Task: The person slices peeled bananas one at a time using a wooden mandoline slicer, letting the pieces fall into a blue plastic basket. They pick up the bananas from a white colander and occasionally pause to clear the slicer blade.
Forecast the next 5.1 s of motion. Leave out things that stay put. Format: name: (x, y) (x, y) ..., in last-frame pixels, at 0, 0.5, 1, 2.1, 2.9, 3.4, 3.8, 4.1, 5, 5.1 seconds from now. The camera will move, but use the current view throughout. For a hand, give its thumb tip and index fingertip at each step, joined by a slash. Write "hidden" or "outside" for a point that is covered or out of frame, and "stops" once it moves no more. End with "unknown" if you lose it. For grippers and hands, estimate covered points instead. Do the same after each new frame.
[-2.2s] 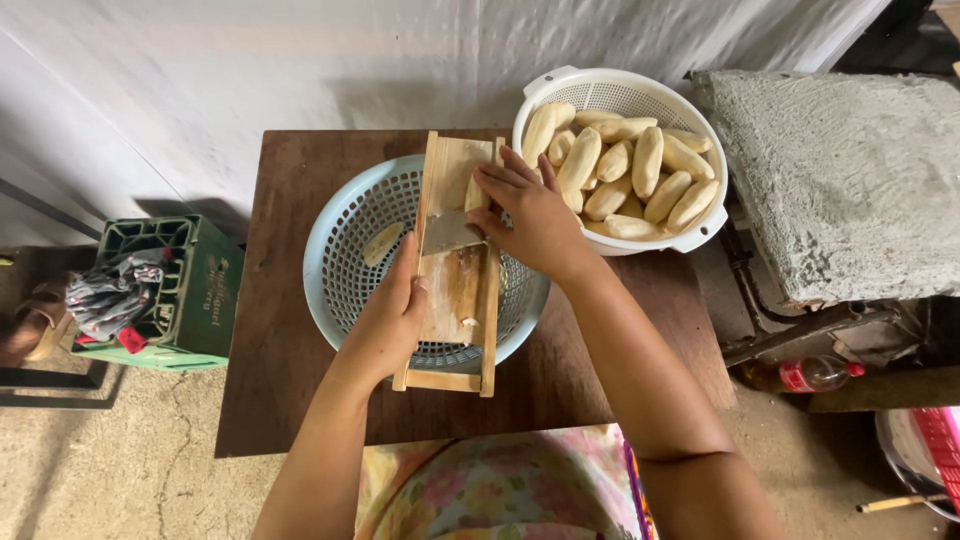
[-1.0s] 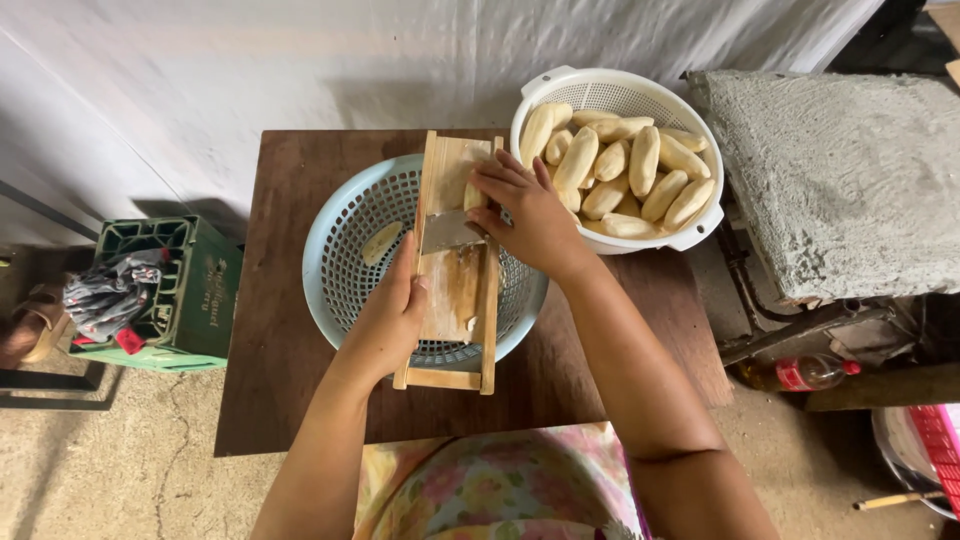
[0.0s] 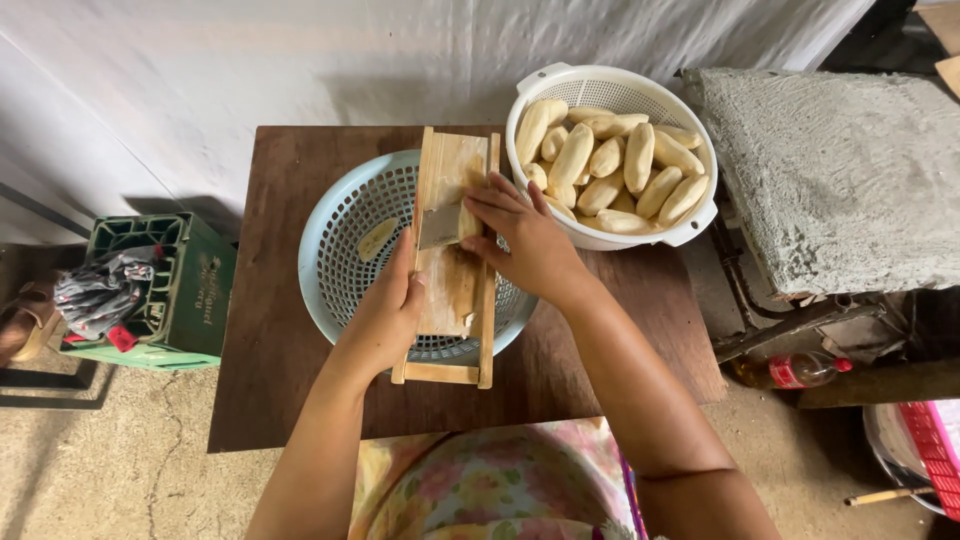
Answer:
peeled banana: (471, 220) (455, 269) (462, 264) (466, 265) (461, 229) (467, 255) (469, 213) (463, 220) (467, 242) (467, 232)
right hand: (470, 246)/(468, 202) (460, 291)/(452, 238) (463, 287)/(459, 237) (463, 284)/(463, 238) (459, 251)/(459, 210) (466, 273)/(464, 231) (465, 233)/(466, 195) (459, 236)/(461, 198) (465, 262)/(470, 226) (466, 253)/(469, 218)

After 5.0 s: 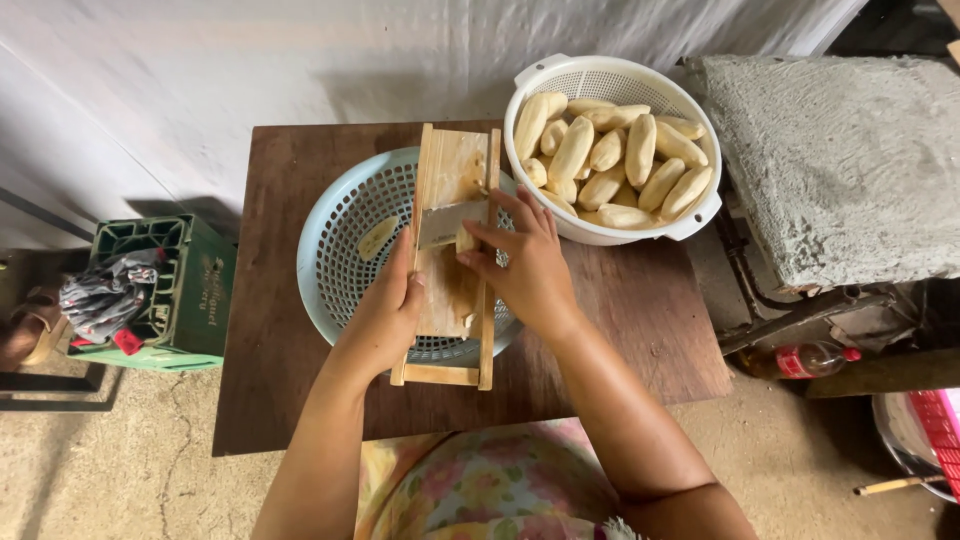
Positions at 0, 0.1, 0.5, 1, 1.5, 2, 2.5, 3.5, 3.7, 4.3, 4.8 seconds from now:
peeled banana: (466, 240) (466, 230) (461, 203) (467, 253) (463, 217) (461, 257) (462, 229) (464, 244) stops
right hand: (464, 261)/(469, 224) (465, 252)/(468, 216) (459, 222)/(463, 187) (468, 273)/(465, 240) (464, 236)/(462, 204) (468, 272)/(462, 240) (464, 244)/(461, 217) (465, 257)/(469, 233) (464, 261)/(467, 236) (466, 264)/(472, 241) (470, 266)/(472, 235)

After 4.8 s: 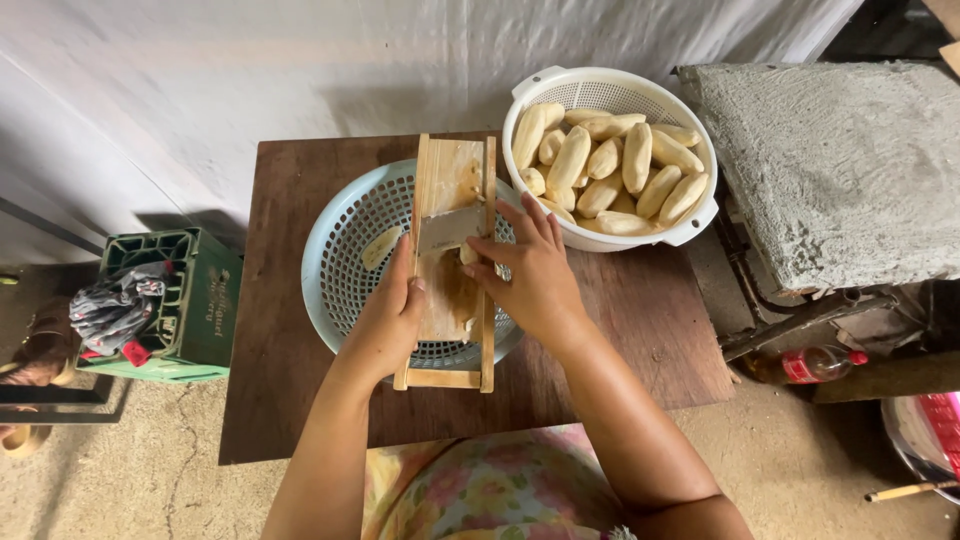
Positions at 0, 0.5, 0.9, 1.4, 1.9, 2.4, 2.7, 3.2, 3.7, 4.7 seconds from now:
wooden mandoline slicer: (449, 260) (449, 260) (449, 259) (448, 257) (448, 260) (449, 261) (447, 260) (448, 257) (448, 264) (387, 241)
peeled banana: (468, 253) (467, 247) (467, 230) (462, 257) (459, 245) (458, 227) (456, 263) (457, 243) (466, 216) hidden
left hand: (421, 284)/(401, 242) (421, 280)/(403, 234) (424, 282)/(405, 235) (421, 278)/(403, 233) (422, 276)/(404, 226) (422, 278)/(403, 229) (421, 280)/(404, 233) (420, 283)/(402, 239) (421, 278)/(406, 231) (342, 268)/(346, 229)
right hand: (470, 272)/(471, 242) (464, 262)/(469, 236) (465, 244)/(472, 220) (464, 265)/(461, 244) (461, 252)/(463, 233) (460, 235)/(461, 218) (459, 269)/(458, 252) (460, 244)/(463, 233) (465, 220)/(468, 206) (476, 123)/(477, 116)

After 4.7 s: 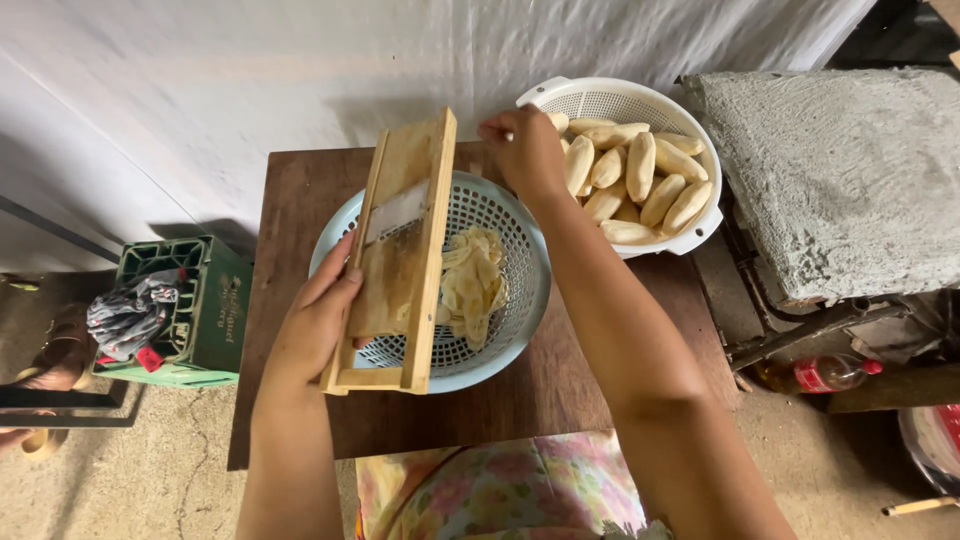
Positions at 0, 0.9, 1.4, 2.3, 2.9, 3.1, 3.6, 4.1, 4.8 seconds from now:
wooden mandoline slicer: (394, 249) (439, 265) stops
peeled banana: (641, 165) (639, 167) (630, 154) (591, 189) stops
peeled banana: (663, 199) (663, 199) (663, 199) (664, 169) (451, 278) (456, 294) (454, 302) (443, 199) (450, 205)
left hand: (351, 276)/(354, 237) (413, 284)/(392, 232) (412, 288)/(394, 235) (411, 291)/(390, 245) stops
right hand: (483, 133)/(484, 125) (612, 190)/(599, 146) (660, 132)/(644, 127) (645, 189)/(663, 147) (446, 315)/(444, 256) (466, 340)/(458, 261) (465, 354)/(452, 282) (439, 240)/(442, 181) (446, 246)/(450, 187)

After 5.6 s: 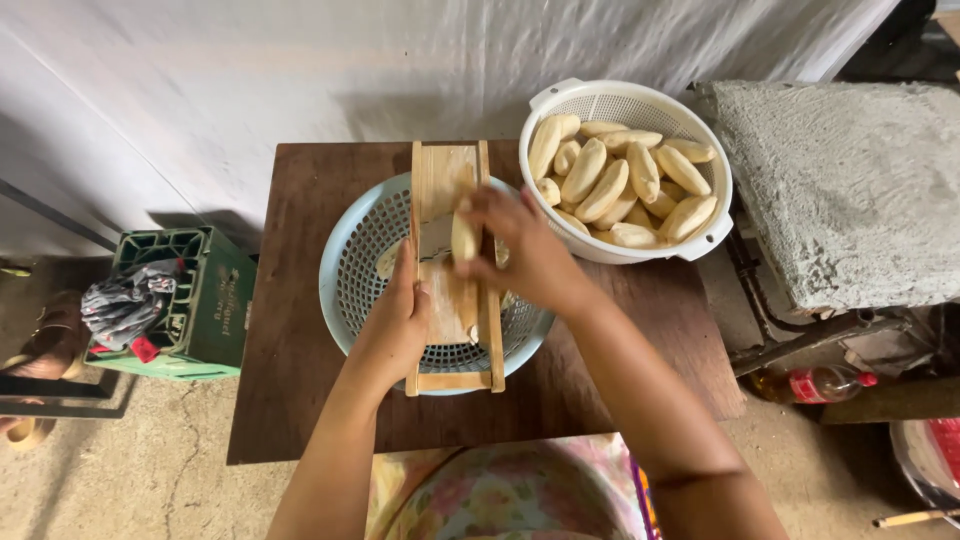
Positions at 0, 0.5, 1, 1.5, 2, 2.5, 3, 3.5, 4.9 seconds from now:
wooden mandoline slicer: (453, 262) (452, 263) (451, 260) (452, 264) (452, 263) (448, 263) (450, 262) (425, 260) (427, 265)
peeled banana: (465, 234) (463, 205) (461, 240) (464, 300) (460, 233) (460, 195) (463, 272) (449, 183) (436, 294)
left hand: (422, 286)/(401, 238) (423, 284)/(402, 237) (423, 285)/(402, 235) (422, 284)/(402, 239) (423, 284)/(402, 235) (420, 285)/(400, 236) (422, 284)/(402, 236) (387, 270)/(384, 229) (396, 288)/(373, 242)
right hand: (454, 270)/(461, 207) (451, 235)/(460, 183) (453, 274)/(459, 218) (466, 336)/(462, 280) (455, 259)/(464, 208) (453, 223)/(462, 176) (462, 303)/(465, 250) (437, 201)/(455, 162) (430, 338)/(436, 272)

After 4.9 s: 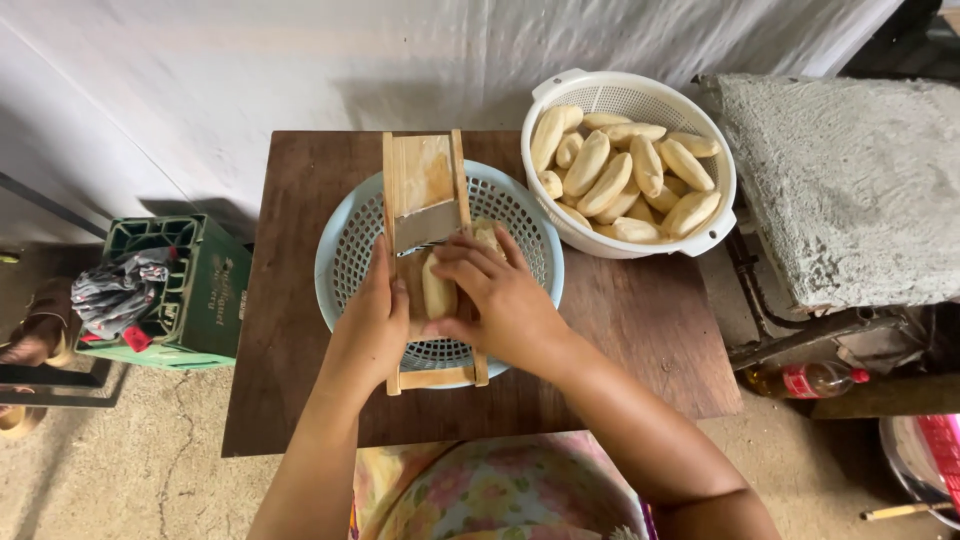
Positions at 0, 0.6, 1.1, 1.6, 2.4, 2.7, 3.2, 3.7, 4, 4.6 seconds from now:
peeled banana: (438, 287) (444, 271) (447, 217) (446, 215) (445, 191) (447, 288) (447, 190) (448, 242) (448, 198) (449, 199)
right hand: (431, 331)/(439, 264) (440, 319)/(448, 254) (439, 250)/(448, 194) (438, 247)/(454, 198) (436, 223)/(444, 169) (447, 324)/(442, 256) (435, 227)/(444, 172) (444, 276)/(449, 219) (439, 229)/(448, 177) (443, 232)/(450, 180)

